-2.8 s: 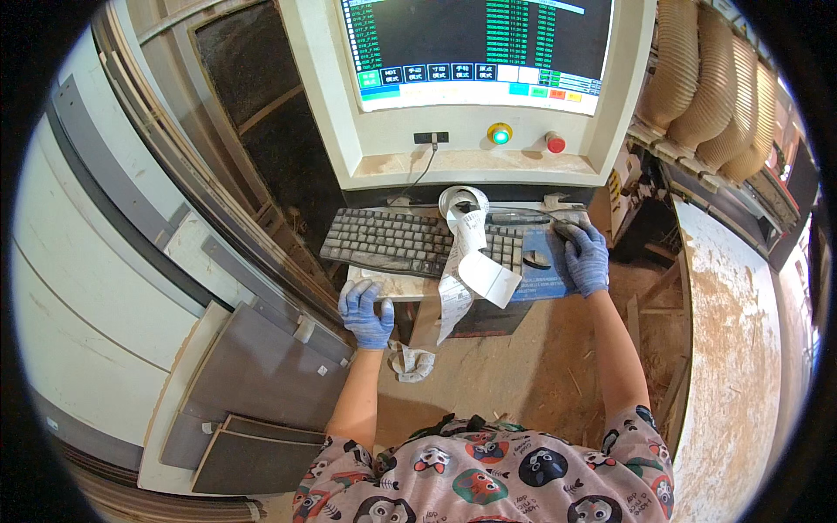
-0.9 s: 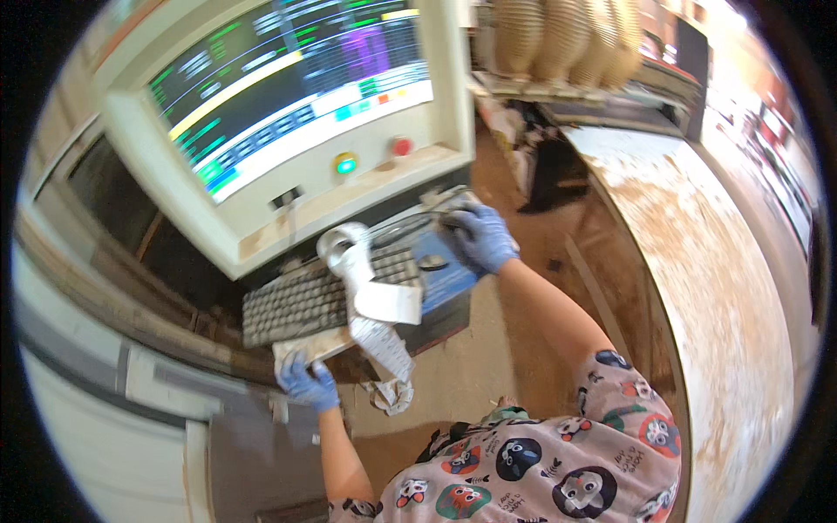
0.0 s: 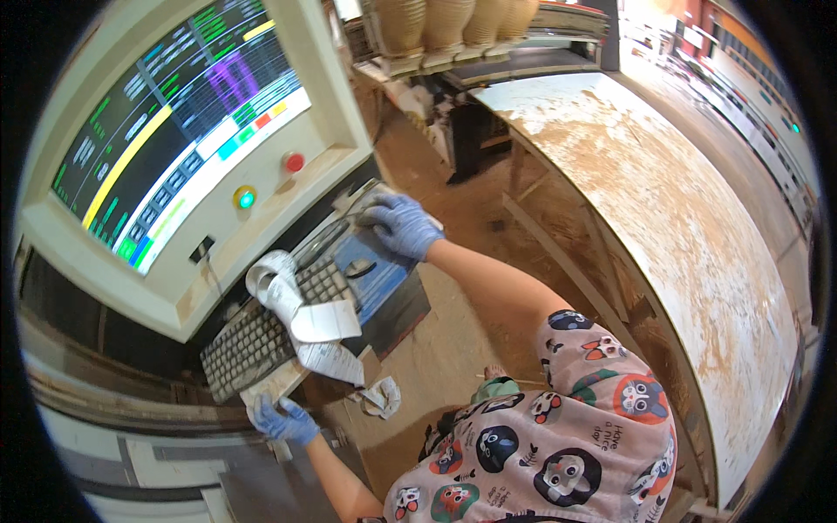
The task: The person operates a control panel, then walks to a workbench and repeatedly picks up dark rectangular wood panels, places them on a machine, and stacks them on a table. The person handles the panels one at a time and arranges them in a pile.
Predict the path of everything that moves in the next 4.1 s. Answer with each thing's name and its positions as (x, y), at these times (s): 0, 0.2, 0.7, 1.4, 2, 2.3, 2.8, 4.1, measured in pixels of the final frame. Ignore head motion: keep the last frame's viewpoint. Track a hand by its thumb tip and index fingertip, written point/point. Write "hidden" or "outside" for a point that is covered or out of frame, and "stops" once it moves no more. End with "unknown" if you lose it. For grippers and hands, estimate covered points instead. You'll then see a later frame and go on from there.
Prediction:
left hand: (284, 398)/(265, 396) (286, 396)/(270, 393) (285, 394)/(270, 392) (296, 390)/(279, 390) (340, 329)/(354, 302) (368, 311)/(362, 295) (382, 342)/(377, 325) (383, 366)/(365, 340)
right hand: (380, 228)/(370, 217) (381, 226)/(372, 213) (388, 222)/(375, 205) (368, 329)/(346, 305) (509, 257)/(477, 242) (561, 285)/(550, 282) (507, 287)/(502, 277) (409, 359)/(399, 334)

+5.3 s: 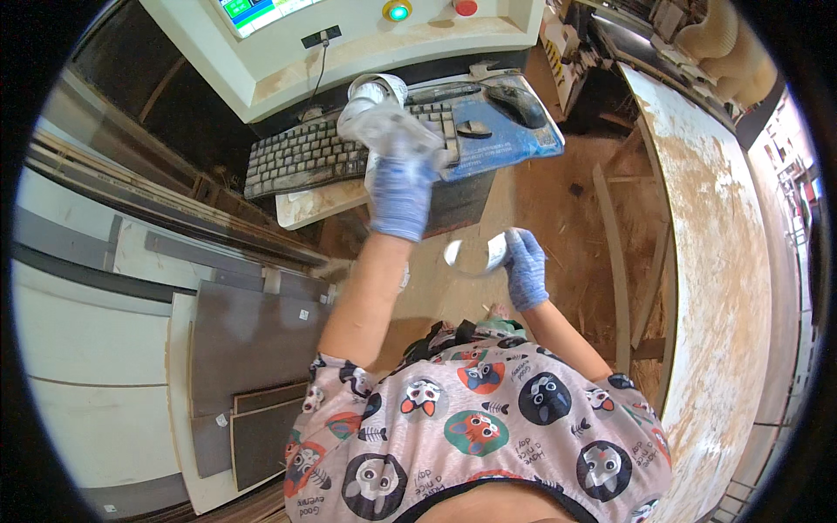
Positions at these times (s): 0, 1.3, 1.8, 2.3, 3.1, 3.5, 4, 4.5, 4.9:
short strip of white labels: (476, 256) (487, 78) (474, 80) (474, 80) hidden hidden hidden hidden hidden
left hand: (380, 138)/(402, 124) (364, 277)/(371, 262) (422, 267)/(425, 264) (445, 259)/(443, 255) (525, 432)/(528, 427) (563, 488)/(562, 482) outside outside (656, 510)/(655, 505)
right hand: (512, 233)/(506, 233) (408, 125)/(404, 77) (513, 196)/(529, 164) (508, 395)/(512, 402) (452, 460)/(449, 460) (497, 502)/(494, 499) outside outside outside

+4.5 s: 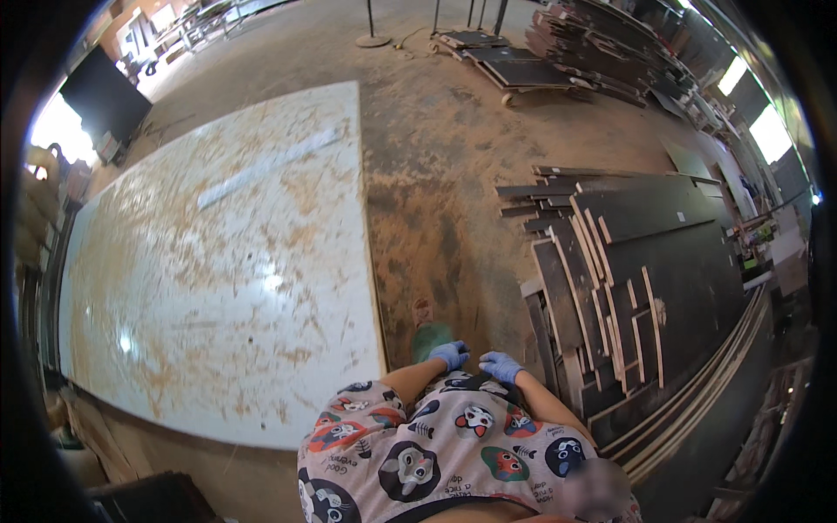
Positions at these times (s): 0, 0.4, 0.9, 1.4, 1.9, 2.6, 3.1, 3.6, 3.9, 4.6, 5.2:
left hand: (468, 356)/(465, 348) (422, 253)/(418, 253) (416, 195)/(415, 197) (388, 132)/(387, 135) (348, 68)/(345, 73) (309, 74)/(307, 80) (271, 44)/(269, 49) (265, 60)/(265, 65) (236, 44)/(234, 49) (233, 57)/(232, 60) (209, 45)/(208, 47)
right hand: (482, 362)/(484, 355) (498, 244)/(499, 244) (524, 173)/(524, 176) (437, 84)/(437, 87) (464, 91)/(468, 94) (336, 32)/(337, 35) (331, 35)/(332, 37) (277, 31)/(277, 32) (284, 37)/(286, 38) (244, 34)/(245, 35) (254, 35)/(256, 36)

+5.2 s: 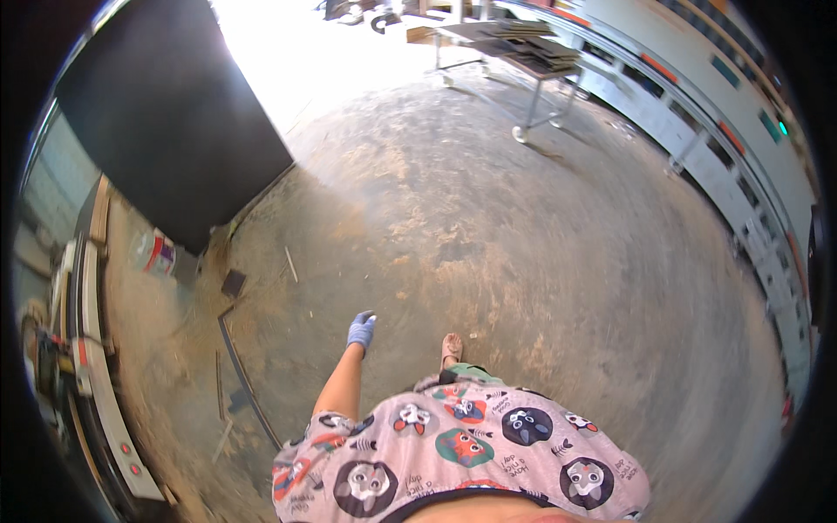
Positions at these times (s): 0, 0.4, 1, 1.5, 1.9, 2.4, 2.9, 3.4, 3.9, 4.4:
dark rectangular wood panel: hidden hidden hidden hidden (485, 15) (485, 15) (485, 15) (500, 20) (491, 5) outside
left hand: (377, 321)/(374, 318) (382, 333)/(378, 336) (364, 148)/(362, 151) (384, 151)/(381, 157) (355, 120)/(352, 123) (383, 85)/(383, 88) (357, 93)/(358, 97) (342, 47)/(341, 50) (373, 16)/(372, 18) outside
right hand: (534, 407)/(536, 407) (498, 236)/(499, 234) (487, 198)/(488, 200) (459, 93)/(459, 94) (458, 55)/(459, 58) (491, 25)/(492, 29) (510, 29)/(513, 35) (516, 38)/(524, 42) (510, 16)/(509, 16) (463, 4)/(464, 6)

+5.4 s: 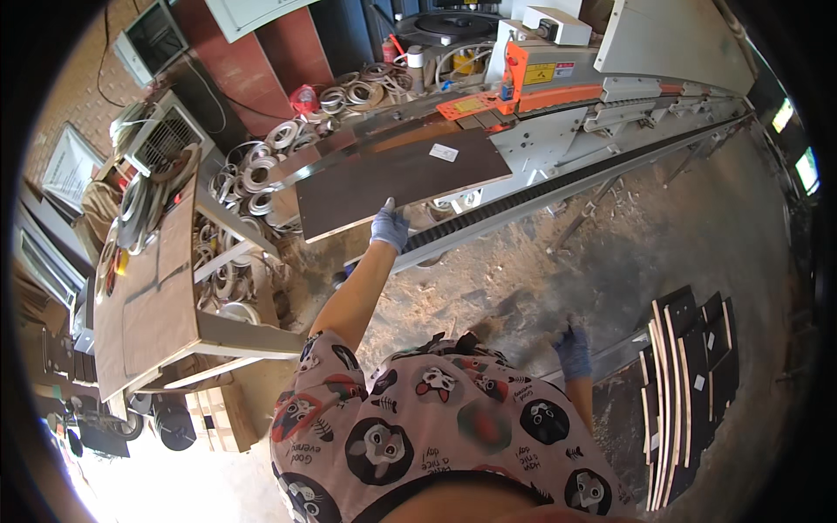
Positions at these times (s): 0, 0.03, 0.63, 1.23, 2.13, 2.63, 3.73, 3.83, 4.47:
dark rectangular wood panel: (399, 180) (400, 176) (425, 148) (477, 130) (558, 105) (558, 105) hidden hidden hidden
dark rectangular wood panel: (693, 377) (693, 377) (693, 377) (693, 377) (687, 402) (609, 247) (414, 138) (410, 139) (453, 125)
left hand: (386, 201)/(388, 202) (392, 195)/(395, 197) (420, 162)/(434, 171) (465, 133)/(479, 147) (557, 224)/(555, 223) (531, 263)/(539, 217) (371, 185)/(356, 168) (370, 186)/(356, 168) (409, 158)/(395, 142)
right hand: (574, 320)/(568, 316) (575, 312)/(569, 308) (573, 310)/(568, 308) (651, 348)/(642, 348) (669, 389)/(665, 390) (597, 268)/(599, 263) (477, 192)/(465, 193) (497, 211)/(484, 209) (614, 316)/(606, 312)

